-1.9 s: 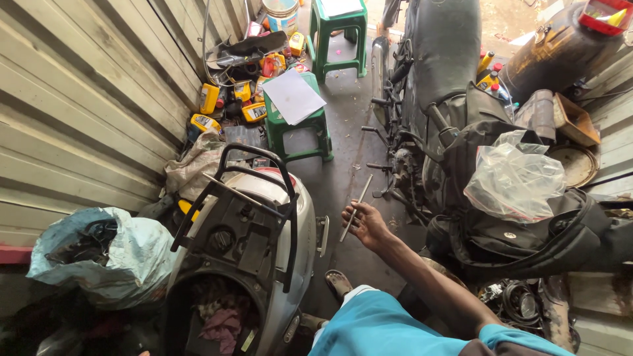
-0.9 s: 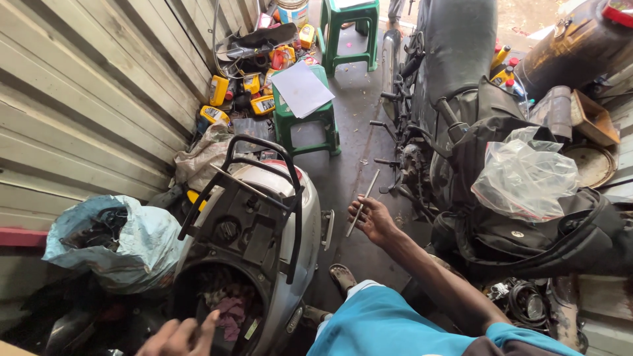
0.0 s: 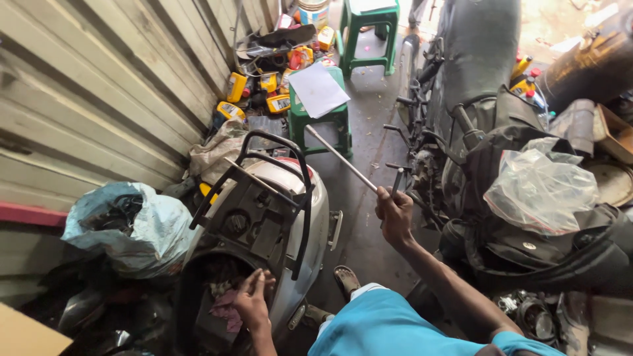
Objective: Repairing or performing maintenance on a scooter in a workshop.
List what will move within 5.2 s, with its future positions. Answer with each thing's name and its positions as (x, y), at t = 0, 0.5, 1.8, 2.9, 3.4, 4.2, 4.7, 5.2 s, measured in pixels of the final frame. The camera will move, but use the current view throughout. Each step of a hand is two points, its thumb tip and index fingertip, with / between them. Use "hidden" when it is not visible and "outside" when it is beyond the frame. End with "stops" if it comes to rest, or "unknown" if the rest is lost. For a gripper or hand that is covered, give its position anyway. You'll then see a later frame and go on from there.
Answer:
metal T-handle socket wrench: (354, 170) (314, 217) (270, 281) (252, 296) (253, 313) (265, 315) (268, 313) (295, 296)
left hand: (262, 275)/(261, 268) (202, 267)/(199, 259) (197, 293)/(193, 286) (176, 354)/(179, 339) outside outside (212, 355)/(217, 349) (250, 326)/(255, 326)
right hand: (381, 190)/(386, 206) (353, 224)/(365, 236) (304, 285)/(326, 278) (277, 272)/(295, 280) (268, 278)/(286, 282) (290, 297)/(292, 302) (300, 298)/(297, 299) (320, 286)/(309, 291)

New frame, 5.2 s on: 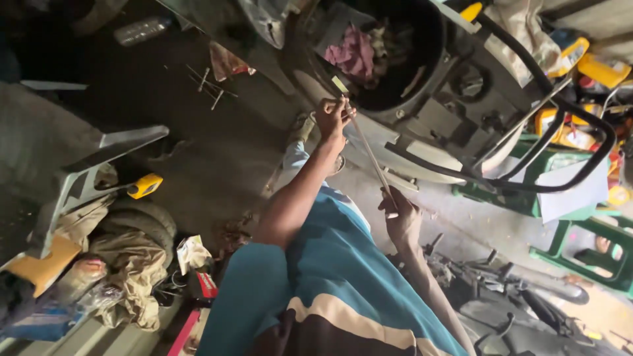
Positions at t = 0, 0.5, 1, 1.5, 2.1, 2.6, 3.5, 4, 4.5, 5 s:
metal T-handle socket wrench: (373, 161) (371, 118) (355, 92) (348, 96) (347, 108) (348, 96) (333, 66) (331, 33) (328, 31) (341, 25)
left hand: (342, 97)/(340, 102) (343, 72)/(339, 63) (323, 61)/(317, 56) (315, 74)/(313, 70) (314, 78)/(311, 71) (311, 74)/(308, 67) (329, 77)/(326, 81) (325, 46)/(311, 41) (313, 5)/outside (279, 25)/(264, 18)
right hand: (390, 200)/(385, 186) (382, 135)/(386, 126) (362, 81)/(362, 72) (349, 65)/(350, 63) (341, 71)/(343, 57) (339, 58)/(342, 55) (321, 30)/(319, 36) (321, 17)/outside (339, 35)/(326, 16) (333, 24)/(359, 7)

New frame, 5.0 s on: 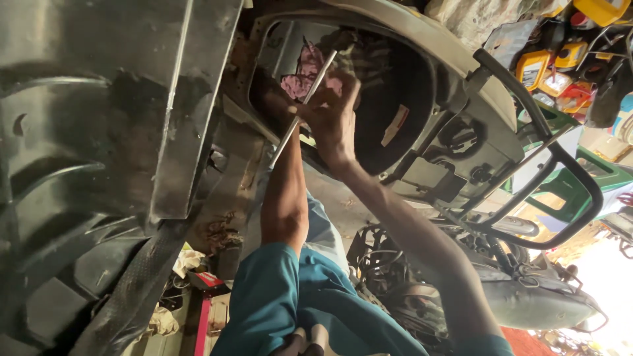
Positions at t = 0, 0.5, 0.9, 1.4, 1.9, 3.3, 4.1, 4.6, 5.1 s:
metal T-handle socket wrench: (302, 109) (292, 114) (306, 104) (301, 118) (285, 98) (280, 83) (282, 76) (285, 68) (278, 72)
left hand: (206, 123)/(178, 122) (168, 98)/(131, 94) (181, 143)/(152, 142) (291, 74)/(273, 71) (286, 82)/(274, 79) (293, 73)/(287, 62) (293, 72)/(284, 59) (289, 63)/(285, 49) (300, 65)/(290, 52)
right hand: (290, 113)/(323, 74) (296, 117)/(291, 99) (297, 118)/(321, 75) (304, 119)/(283, 102) (296, 109)/(299, 76) (293, 90)/(277, 64) (294, 88)/(291, 61) (305, 85)/(291, 51) (294, 85)/(281, 66)

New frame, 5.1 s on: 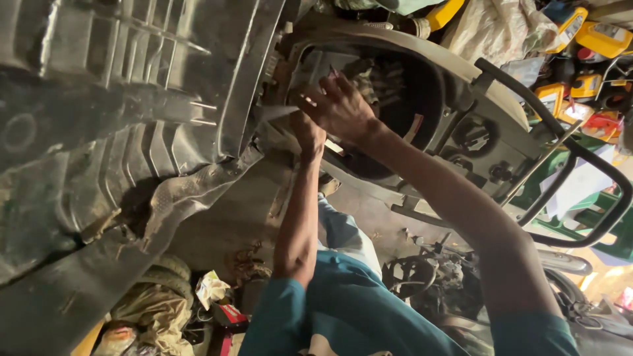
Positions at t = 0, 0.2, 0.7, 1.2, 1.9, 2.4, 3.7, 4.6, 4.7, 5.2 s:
metal T-handle socket wrench: (302, 106) (300, 106) (305, 105) (319, 108) (291, 103) (298, 94) (304, 117) (309, 99) (321, 96) (302, 109)
left hand: (320, 104)/(312, 94) (315, 103)/(309, 94) (305, 105)/(303, 95) (323, 110)/(308, 99) (292, 101)/(287, 90) (295, 98)/(294, 84) (324, 100)/(322, 88) (317, 105)/(312, 92) (318, 102)/(314, 90) (312, 109)/(301, 98)
right hand: (313, 110)/(303, 97) (313, 113)/(305, 97) (317, 113)/(317, 85) (317, 122)/(314, 100) (319, 115)/(299, 97) (319, 102)/(293, 95) (310, 115)/(313, 95) (315, 116)/(306, 93) (313, 115)/(311, 86) (309, 116)/(309, 71)

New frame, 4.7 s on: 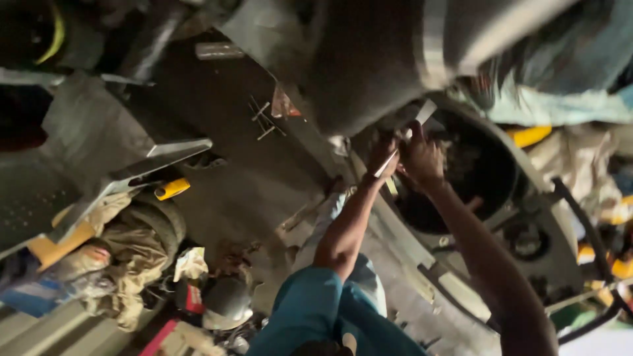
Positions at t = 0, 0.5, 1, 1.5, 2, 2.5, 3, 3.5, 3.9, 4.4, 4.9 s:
metal T-handle socket wrench: (405, 138) (387, 140) (402, 142) (399, 148) (407, 153) (413, 154) (415, 165) (417, 158) (418, 157) (409, 150) (409, 157)
left hand: (395, 144)/(397, 134) (392, 145)/(389, 132) (395, 141)/(388, 134) (396, 141)/(394, 143) (406, 150)/(395, 128) (400, 148)/(398, 133) (406, 155)/(403, 139) (409, 148)/(407, 134) (414, 150)/(401, 134) (403, 147)/(407, 140) (402, 150)/(407, 146)
right hand: (399, 146)/(409, 125) (392, 146)/(410, 115) (395, 144)/(404, 135) (406, 148)/(393, 139) (409, 154)/(418, 141) (402, 152)/(413, 144) (414, 159)/(423, 160) (413, 162)/(402, 145) (418, 152)/(440, 134) (415, 154)/(426, 139) (422, 157)/(436, 150)

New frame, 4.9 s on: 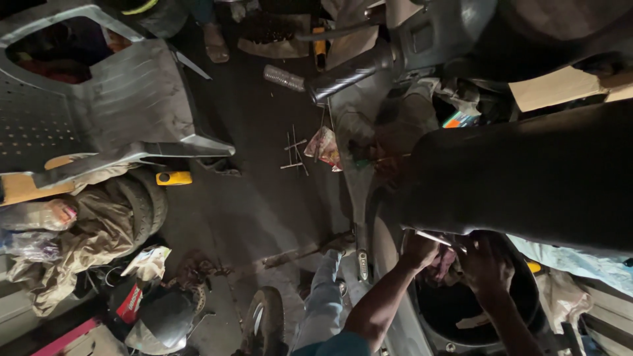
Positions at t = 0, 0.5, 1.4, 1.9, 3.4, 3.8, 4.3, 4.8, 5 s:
metal T-handle socket wrench: (442, 241) (455, 239) (441, 245) (442, 244) (443, 252) (437, 257) stops
right hand: (457, 246)/(470, 244) (457, 249)/(460, 235) (447, 262)/(458, 237) (453, 245)/(463, 238) (459, 251)/(465, 239) (452, 257)/(454, 237) (447, 250)/(448, 233) (452, 242)/(449, 228) (449, 240)/(446, 225)

